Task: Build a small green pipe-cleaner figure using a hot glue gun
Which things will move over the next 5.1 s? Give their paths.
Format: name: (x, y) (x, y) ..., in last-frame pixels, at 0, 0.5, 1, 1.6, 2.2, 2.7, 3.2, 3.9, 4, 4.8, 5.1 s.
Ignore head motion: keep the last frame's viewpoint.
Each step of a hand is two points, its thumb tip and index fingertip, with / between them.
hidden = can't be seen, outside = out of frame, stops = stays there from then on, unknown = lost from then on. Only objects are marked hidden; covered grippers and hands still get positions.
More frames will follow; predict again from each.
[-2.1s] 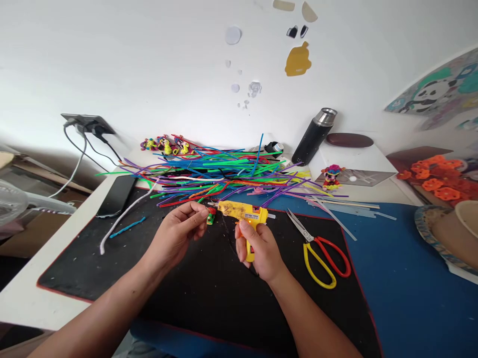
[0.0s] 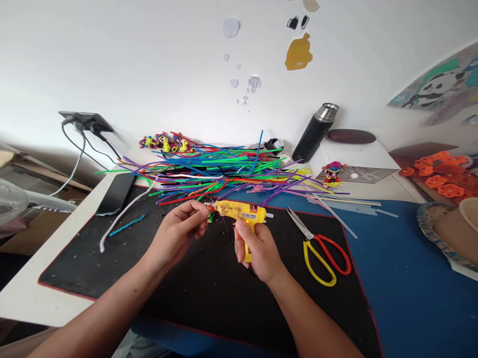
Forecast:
tiny black pipe-cleaner piece: (211, 208) (210, 208) (209, 208) (202, 215) hidden hidden hidden hidden hidden (199, 220) (218, 236)
left hand: (212, 209)/(204, 216) (211, 210)/(205, 217) (210, 209)/(204, 218) (202, 216)/(194, 223) (198, 225)/(195, 229) (191, 218)/(188, 221) (177, 215)/(171, 218) (199, 223)/(196, 226) (200, 223)/(196, 226) (201, 223)/(192, 229) (218, 238)/(211, 245)
right hand: (237, 218)/(237, 244) (236, 218)/(236, 243) (237, 217)/(235, 242) (237, 214)/(233, 234) (238, 213)/(233, 231) (237, 212)/(232, 230) (241, 209)/(234, 224) (243, 208)/(235, 222) (241, 209)/(234, 223) (234, 216)/(233, 225) (230, 221)/(229, 225)

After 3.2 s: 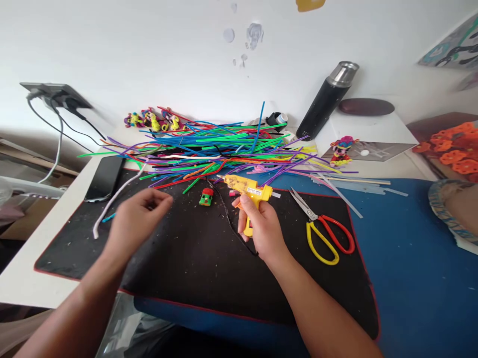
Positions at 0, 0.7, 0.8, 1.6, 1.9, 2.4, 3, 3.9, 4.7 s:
yellow hot glue gun: (250, 191) (251, 190) (250, 190) (249, 192) (246, 195) (248, 195) (245, 195) (241, 197) (268, 183)
tiny black pipe-cleaner piece: hidden hidden hidden (194, 204) (216, 221) (225, 238) (209, 225) hidden hidden
left hand: (171, 199)/(165, 202) (196, 207)/(193, 210) (197, 207)/(193, 210) (196, 207)/(188, 214) (216, 223)/(208, 230) (225, 239)/(220, 249) (208, 227)/(200, 233) (217, 243)/(215, 249) (160, 197)/(157, 201)
right hand: (241, 191)/(233, 208) (243, 190)/(234, 205) (241, 191)/(234, 206) (232, 199)/(232, 209) (229, 205)/(228, 208) (231, 208)/(231, 207) (229, 203)/(229, 211) (222, 214)/(224, 212) (255, 187)/(255, 192)

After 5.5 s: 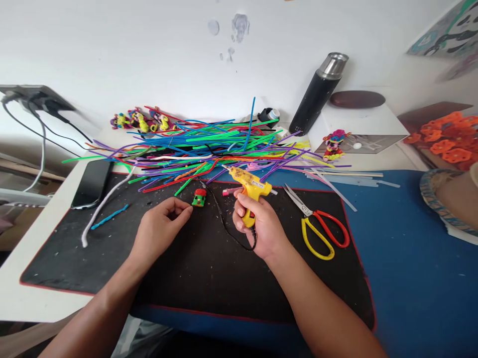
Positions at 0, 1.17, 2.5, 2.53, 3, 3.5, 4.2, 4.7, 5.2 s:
yellow hot glue gun: (252, 187) (235, 196) (278, 176) (273, 178) (250, 188) stops
left hand: (193, 209)/(188, 213) (203, 235)/(200, 242) (131, 200)/(130, 206) (131, 200)/(130, 206) (191, 209)/(185, 215) (193, 208)/(188, 214) stops
right hand: (238, 193)/(238, 195) (219, 206)/(218, 214) (255, 186)/(259, 184) (252, 187)/(256, 186) (234, 198)/(235, 197) (232, 200)/(233, 198) stops

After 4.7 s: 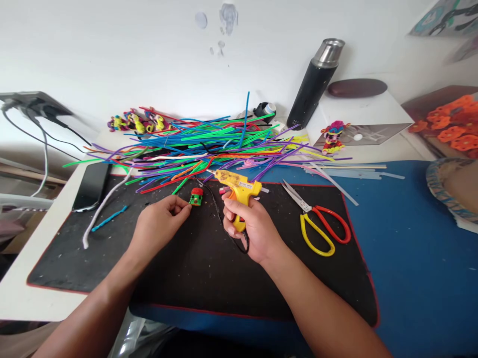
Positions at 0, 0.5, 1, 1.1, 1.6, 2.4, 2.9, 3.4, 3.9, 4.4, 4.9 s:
yellow hot glue gun: (241, 187) (241, 187) (241, 188) (242, 188) (242, 188) (241, 188) (238, 189) (226, 192) (220, 191) (218, 191) (205, 194)
right hand: (224, 199)/(226, 197) (224, 199)/(226, 198) (224, 199)/(225, 199) (224, 199)/(225, 199) (224, 199)/(226, 200) (224, 200)/(225, 200) (224, 198)/(227, 198) (222, 197)/(224, 197) (223, 196)/(225, 196) (221, 197)/(224, 197) (213, 196)/(216, 199)

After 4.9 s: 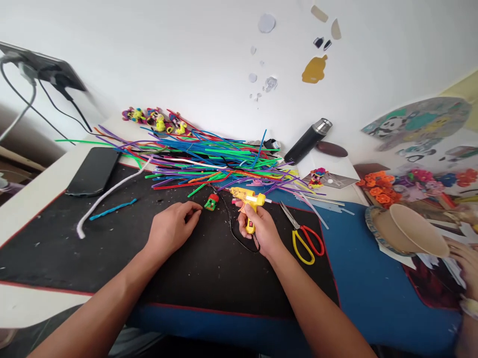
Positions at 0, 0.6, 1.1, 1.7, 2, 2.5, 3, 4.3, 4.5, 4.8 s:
yellow hot glue gun: (249, 200) (258, 201) (254, 217) (245, 221) (245, 223) (236, 225) stops
right hand: (246, 203)/(237, 206) (250, 207)/(250, 203) (247, 227)/(248, 215) (237, 232)/(242, 217) (240, 233)/(244, 217) (293, 234)/(288, 228) (242, 227)/(235, 225) (221, 207)/(217, 200) (218, 204)/(212, 199) (216, 203)/(211, 197)

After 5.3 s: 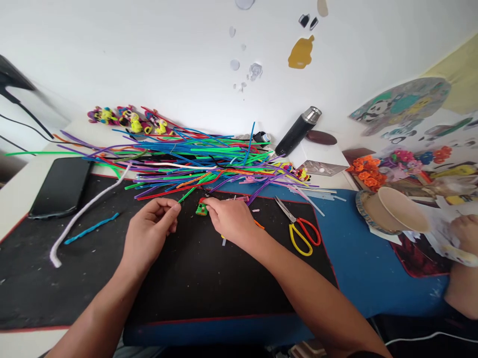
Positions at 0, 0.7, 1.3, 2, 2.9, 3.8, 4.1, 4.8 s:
tiny black pipe-cleaner piece: hidden (208, 228) (240, 239) (249, 242) (242, 235) (234, 240) (233, 240) hidden
left hand: (181, 206)/(178, 210) (208, 228)/(202, 233) (243, 241)/(233, 243) (259, 249)/(246, 252) (249, 236)/(235, 241) (244, 240)/(225, 256) (242, 244)/(233, 247) (205, 240)/(201, 235)
right hand: (209, 207)/(203, 201) (220, 244)/(211, 245) (248, 237)/(240, 237) (251, 239)/(246, 241) (246, 236)/(240, 237) (236, 242)/(227, 243) (236, 241)/(228, 243) (253, 241)/(248, 242)

